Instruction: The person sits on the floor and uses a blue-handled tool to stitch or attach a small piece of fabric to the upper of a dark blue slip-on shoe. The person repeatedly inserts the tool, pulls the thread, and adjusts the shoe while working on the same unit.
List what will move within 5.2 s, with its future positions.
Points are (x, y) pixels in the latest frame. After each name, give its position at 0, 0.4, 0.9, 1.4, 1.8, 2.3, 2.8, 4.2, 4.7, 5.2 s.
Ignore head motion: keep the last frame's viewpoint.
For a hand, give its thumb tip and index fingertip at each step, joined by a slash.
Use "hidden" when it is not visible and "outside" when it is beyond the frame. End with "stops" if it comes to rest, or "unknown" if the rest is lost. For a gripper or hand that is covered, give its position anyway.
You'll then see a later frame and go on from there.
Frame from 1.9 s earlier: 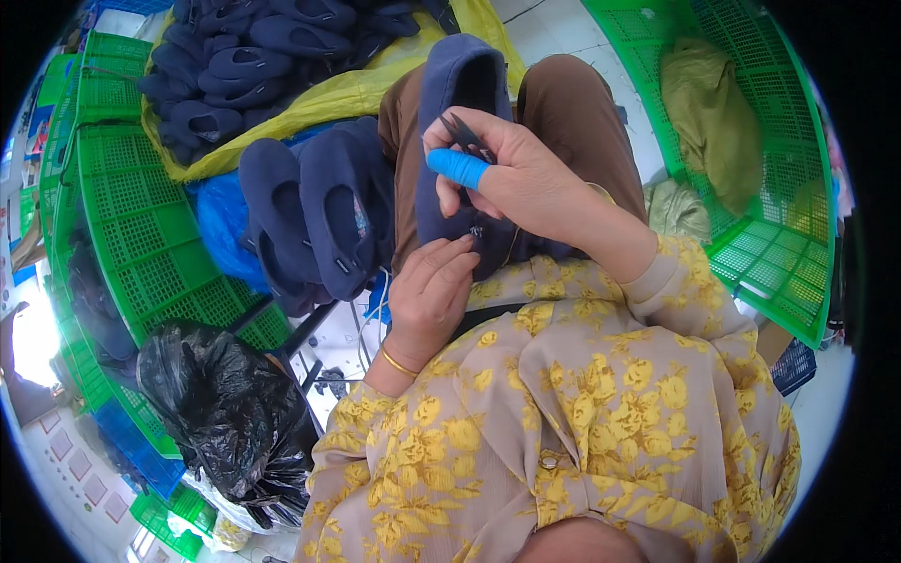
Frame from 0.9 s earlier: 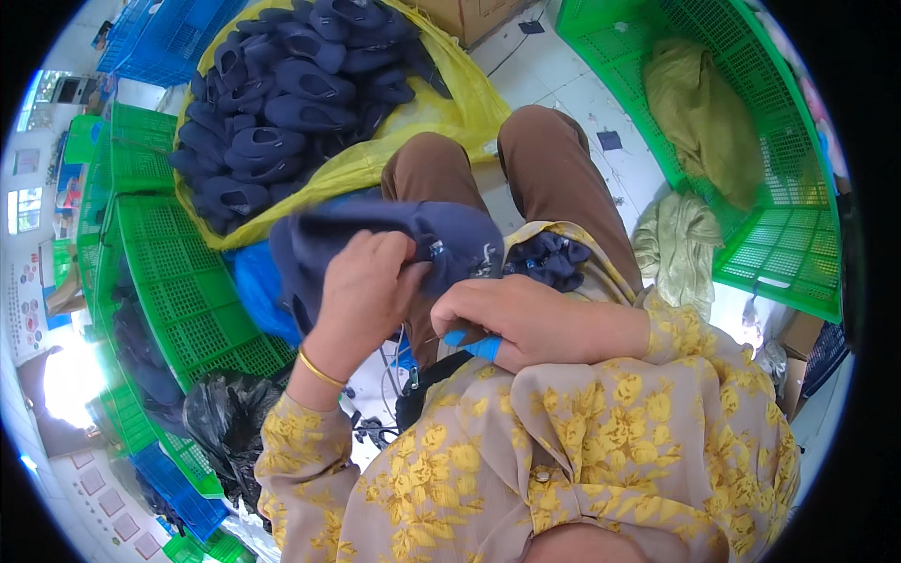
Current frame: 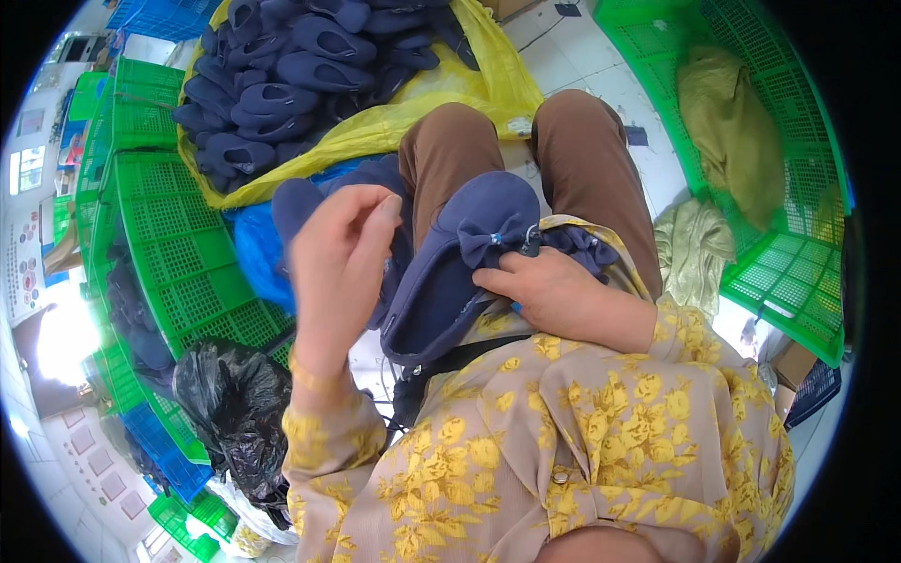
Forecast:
dark blue slip-on shoe with bow: (458, 267) (460, 256) (464, 232) (461, 234) (457, 238) (456, 227) (447, 222) (457, 222) (456, 222) (472, 239)
black thread snips: (529, 246) (535, 239) (522, 221) (479, 175) (513, 176) (560, 179) hidden hidden hidden (597, 205)
sewing needle with thread: hidden (421, 215) (368, 226) (314, 240) hidden hidden hidden hidden hidden hidden
left hand: (392, 208)/(395, 203) (414, 206)/(427, 212) (278, 245)/(267, 228) (297, 238)/(315, 250) (309, 282)/(344, 316) (269, 225)/(277, 249) (293, 169)/(298, 177) (449, 200)/(436, 205) (441, 172)/(429, 176) (438, 167)/(436, 173)
right hand: (519, 295)/(479, 280) (520, 283)/(493, 274) (534, 233)/(508, 218) (481, 173)/(465, 157) (465, 160)/(474, 154) (529, 184)/(505, 184) (500, 223)/(503, 212) (492, 233)/(493, 220) (497, 229)/(497, 216) (565, 242)/(575, 243)

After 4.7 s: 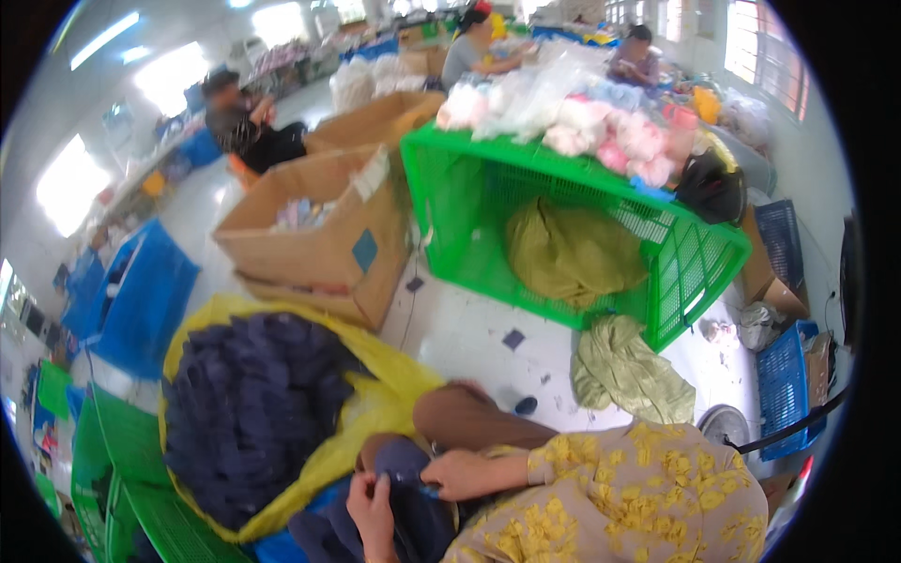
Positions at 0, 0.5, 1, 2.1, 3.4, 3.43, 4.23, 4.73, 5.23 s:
dark blue slip-on shoe with bow: (411, 500) (426, 504) (438, 494) (443, 490) (449, 481) (450, 481) (443, 487) stops
black thread snips: hidden (486, 436) (656, 291) (470, 447) (545, 389) (538, 394) (473, 448) stops
left hand: (383, 476)/(377, 481) (379, 473)/(381, 477) (409, 468)/(408, 472) (417, 449)/(417, 457) (448, 457)/(431, 444) (447, 456)/(431, 445) (420, 463)/(421, 459) stops
right hand: (439, 489)/(435, 482) (482, 470)/(489, 466) (652, 293)/(656, 287) (466, 462)/(461, 453) (544, 392)/(531, 391) (536, 399)/(524, 397) (465, 461)/(460, 461) (465, 459)/(453, 459) (473, 458)/(456, 459)

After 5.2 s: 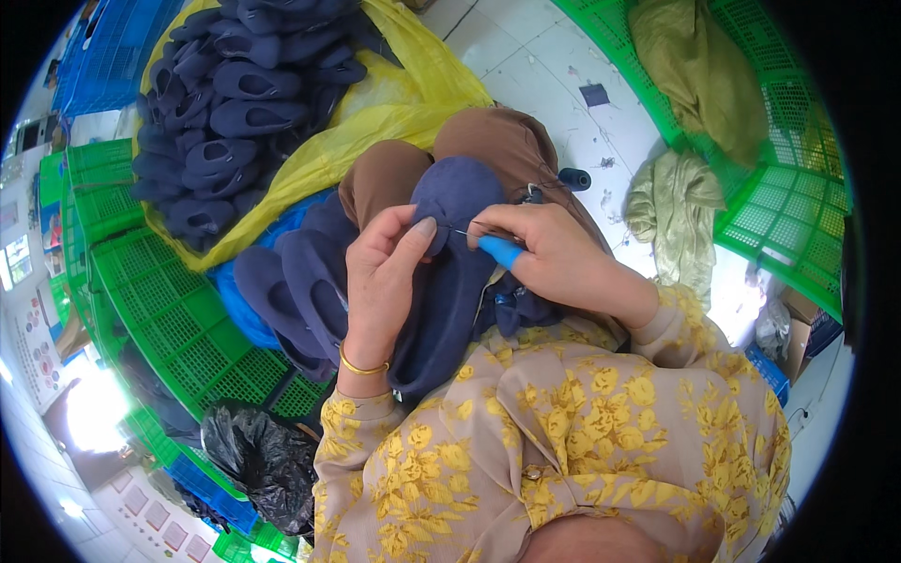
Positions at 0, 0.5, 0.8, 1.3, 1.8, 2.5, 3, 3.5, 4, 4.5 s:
dark blue slip-on shoe with bow: (445, 276) (449, 278) (456, 277) (454, 277) (452, 278) (453, 306) (462, 274) (457, 274) (479, 249) (477, 251)
black thread snips: (512, 235) (509, 237) (511, 240) (504, 246) (494, 237) (485, 231) hidden (528, 228) hidden hidden
left hand: (429, 224)/(436, 213) (430, 221)/(441, 217) (438, 218)/(448, 218) (438, 222)/(448, 224) (438, 226)/(451, 225) (452, 231)/(456, 222) (449, 236)/(455, 226) (443, 239)/(448, 227) (470, 223)/(455, 215) (459, 221)/(454, 215)
right hand: (505, 248)/(479, 236) (487, 245)/(479, 234) (502, 248)/(481, 233) (504, 255)/(482, 234) (489, 246)/(477, 215) (451, 229)/(438, 211) unknown

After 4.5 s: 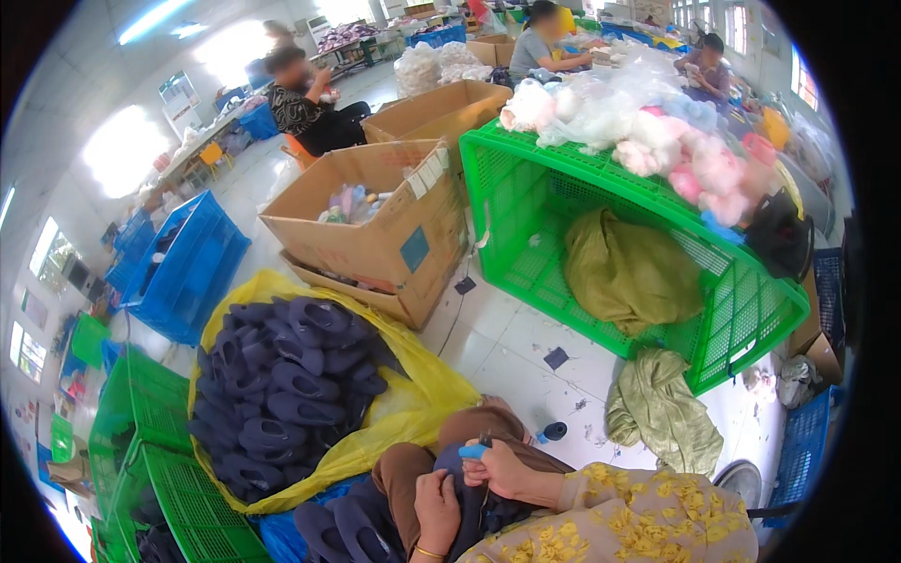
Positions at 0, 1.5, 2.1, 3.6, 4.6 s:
black thread snips: hidden (477, 473) hidden (606, 376) (473, 483)
left hand: (450, 479)/(446, 476) (446, 490)/(447, 488) (445, 483)/(449, 482) (456, 489)/(447, 484) (453, 497)/(455, 495)
right hand: (463, 452)/(478, 460) (482, 474)/(455, 473) (469, 465)/(463, 460) (600, 396)/(592, 381) (488, 483)/(456, 483)

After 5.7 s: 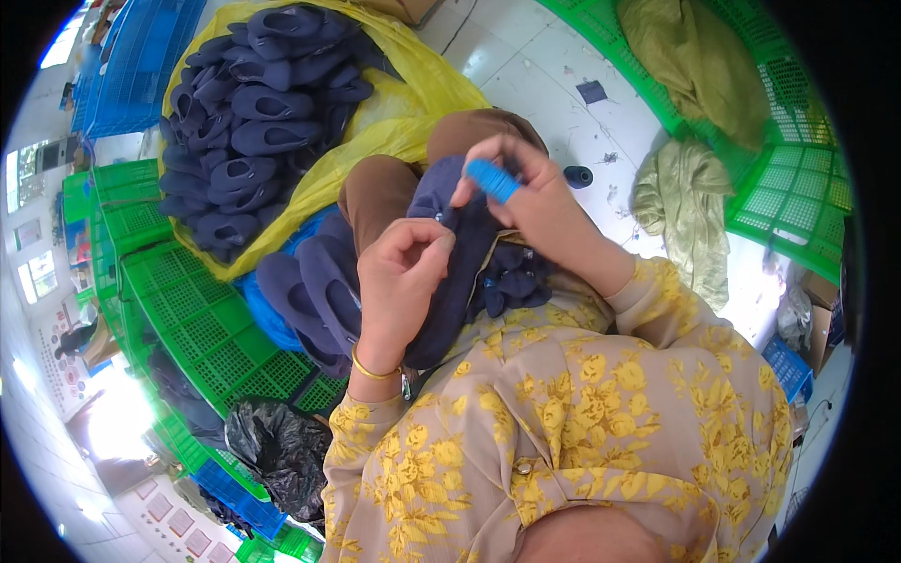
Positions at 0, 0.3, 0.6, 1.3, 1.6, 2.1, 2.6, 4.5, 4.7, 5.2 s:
dark blue slip-on shoe with bow: (452, 263) (456, 260) (456, 244) (455, 257) (454, 259) (444, 259) (443, 264) hidden hidden hidden
plain dark blue slip-on shoe: (332, 294) (332, 294) (332, 294) (332, 294) (332, 294) (332, 294) (332, 294) (340, 281) (310, 269) (441, 236)
black thread snips: (508, 172) (614, 139) (678, 133) (722, 135) (745, 136) (649, 158) (466, 215) hidden hidden hidden
left hand: (440, 239)/(444, 241) (453, 244)/(451, 243) (468, 250)/(470, 243) (439, 232)/(439, 229) (445, 227)/(444, 220) (424, 222)/(420, 218) (431, 219)/(434, 224) (356, 302)/(345, 294) (339, 307)/(327, 286) (459, 282)/(462, 265)
right hand: (478, 172)/(471, 168) (610, 105)/(598, 102) (680, 111)/(676, 110) (721, 117)/(718, 114) (752, 116)/(749, 112) (647, 131)/(632, 92) (488, 234)/(485, 219) unknown

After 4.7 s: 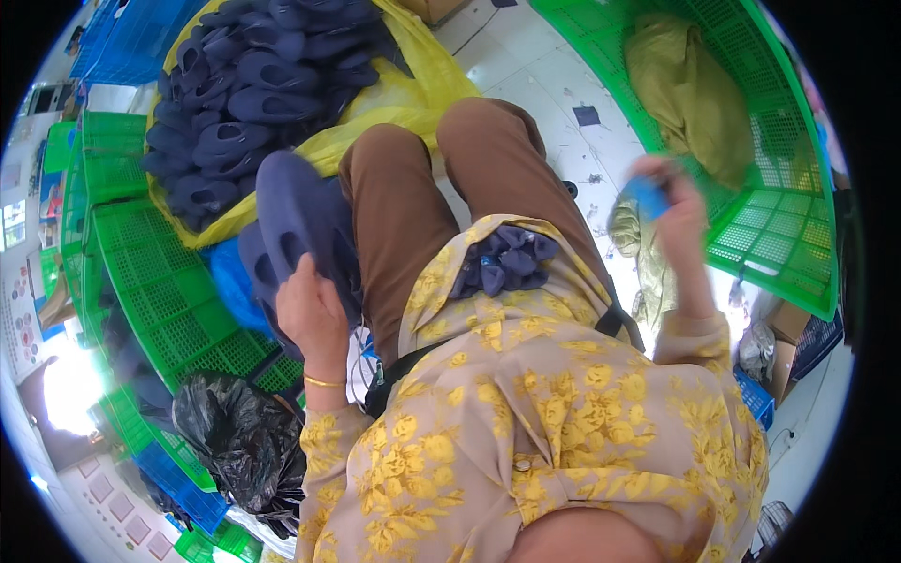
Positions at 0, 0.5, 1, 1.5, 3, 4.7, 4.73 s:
plain dark blue slip-on shoe: (298, 232) (446, 209) stops
black thread snips: hidden hidden (609, 216) (580, 249) (559, 303) (540, 294) (539, 294)
sewing needle with thread: hidden hidden hidden (510, 228) (504, 295) (494, 297) (493, 298)
small dark blue fabric bow: hidden hidden (544, 219) (482, 238) (481, 301) stops
left hand: (323, 276)/(315, 251) (458, 257)/(466, 237) (504, 282)/(509, 270) (480, 224)/(489, 228) (450, 307)/(478, 295) (481, 306)/(485, 288) (481, 306)/(484, 287)
right hand: (652, 187)/(648, 167) (544, 267)/(543, 242) (568, 230)/(567, 220) (533, 260)/(530, 225) (563, 299)/(523, 287) (550, 299)/(504, 294) (550, 297)/(504, 292)

